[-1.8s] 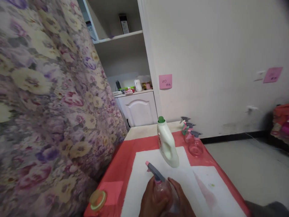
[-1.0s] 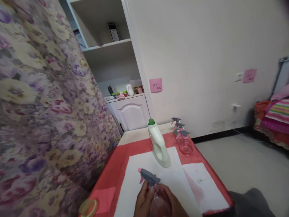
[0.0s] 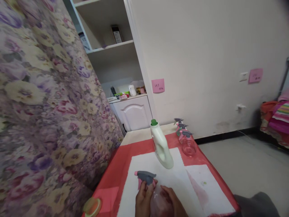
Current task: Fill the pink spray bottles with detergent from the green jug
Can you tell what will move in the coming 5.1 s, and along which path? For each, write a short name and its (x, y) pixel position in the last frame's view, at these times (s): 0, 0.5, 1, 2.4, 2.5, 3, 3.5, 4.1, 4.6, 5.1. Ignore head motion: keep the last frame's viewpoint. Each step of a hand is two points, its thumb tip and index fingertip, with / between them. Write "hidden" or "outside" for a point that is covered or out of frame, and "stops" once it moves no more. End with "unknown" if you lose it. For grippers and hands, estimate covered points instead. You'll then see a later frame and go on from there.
pink translucent spray bottle: (160, 204) (160, 205) (160, 205) (162, 204) (162, 203) (162, 201) (163, 200) (164, 199) hidden hidden
grey and pink spray head with tube: (146, 177) (144, 177) (142, 177) (144, 178) (145, 177) (141, 175) (130, 176) (123, 160) (130, 164) (130, 165)
left hand: (153, 183)/(153, 181) (151, 182)/(152, 178) (149, 182)/(150, 178) (152, 183)/(152, 179) (151, 182)/(152, 179) (145, 180)/(147, 174) (135, 179)/(136, 172) (123, 166)/(125, 161) (128, 170)/(131, 166) (128, 174)/(131, 165)
right hand: (162, 211)/(160, 188) outside/(157, 193) (166, 214)/(158, 193) (162, 215)/(164, 189) (162, 215)/(165, 188) (161, 210)/(166, 186) unknown

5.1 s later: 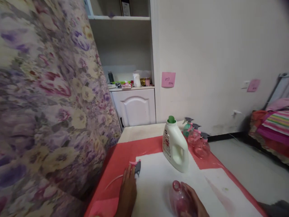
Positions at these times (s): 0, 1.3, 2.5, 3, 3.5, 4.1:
pale green detergent jug: (175, 146) (174, 147) (215, 183) (213, 183) (210, 178) (207, 171)
left hand: (133, 178)/(135, 167) (151, 196)/(153, 174) (159, 177)/(159, 165) (162, 176)/(164, 168) (163, 180)/(164, 170) (160, 188)/(163, 170)

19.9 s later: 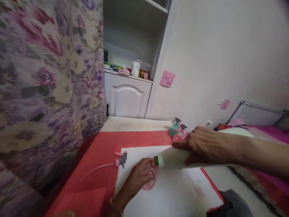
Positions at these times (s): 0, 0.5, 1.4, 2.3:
right hand: (188, 163)/(181, 151) (186, 162)/(181, 150) (185, 162)/(179, 149) (182, 163)/(176, 149)

